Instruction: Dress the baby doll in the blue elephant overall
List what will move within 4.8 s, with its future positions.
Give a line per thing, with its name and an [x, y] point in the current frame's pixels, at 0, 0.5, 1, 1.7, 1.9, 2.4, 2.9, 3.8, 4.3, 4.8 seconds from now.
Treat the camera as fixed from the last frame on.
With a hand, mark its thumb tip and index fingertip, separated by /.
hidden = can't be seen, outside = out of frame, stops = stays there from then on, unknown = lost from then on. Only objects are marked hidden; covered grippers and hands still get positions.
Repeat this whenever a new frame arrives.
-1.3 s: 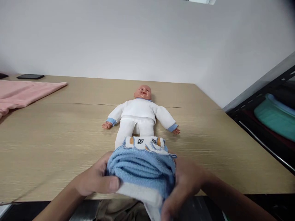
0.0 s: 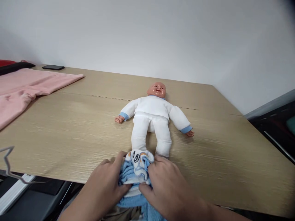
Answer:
blue elephant overall: [136, 181] [145, 180] [150, 172] [154, 155] [150, 153] [159, 155] [171, 159] [169, 150] [170, 156] [169, 168]
left hand: [121, 182]/[126, 159] [137, 169]/[136, 155] [141, 165]/[136, 148] [135, 154]/[133, 146] [129, 149]/[124, 141] [156, 156]/[160, 131] [169, 162]/[168, 159] [169, 161]/[170, 158] [165, 155]/[170, 152] [167, 166]/[168, 165]
right hand: [143, 180]/[145, 180] [149, 175]/[142, 148] [152, 169]/[145, 140] [154, 162]/[152, 149] [159, 152]/[159, 144] [167, 144]/[170, 144] unknown

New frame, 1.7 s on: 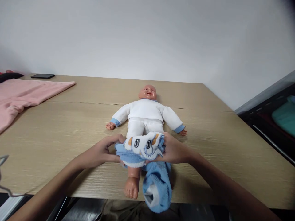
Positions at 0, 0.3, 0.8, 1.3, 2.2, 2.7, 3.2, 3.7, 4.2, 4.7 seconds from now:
blue elephant overall: [146, 160] [141, 158] [149, 160] [161, 163] [159, 154] [162, 159] [163, 171] [162, 176] [159, 167] [159, 156]
left hand: [127, 160]/[125, 152] [120, 156]/[116, 147] [146, 161]/[149, 135] [158, 166]/[158, 163] [159, 165]/[161, 161] [157, 158]/[162, 155] [160, 169]/[161, 168] [159, 172]/[166, 156] [161, 164]/[169, 147] [158, 161]/[166, 150]
right hand: [146, 167]/[144, 153] [150, 156]/[151, 147] [156, 147]/[160, 147] unknown

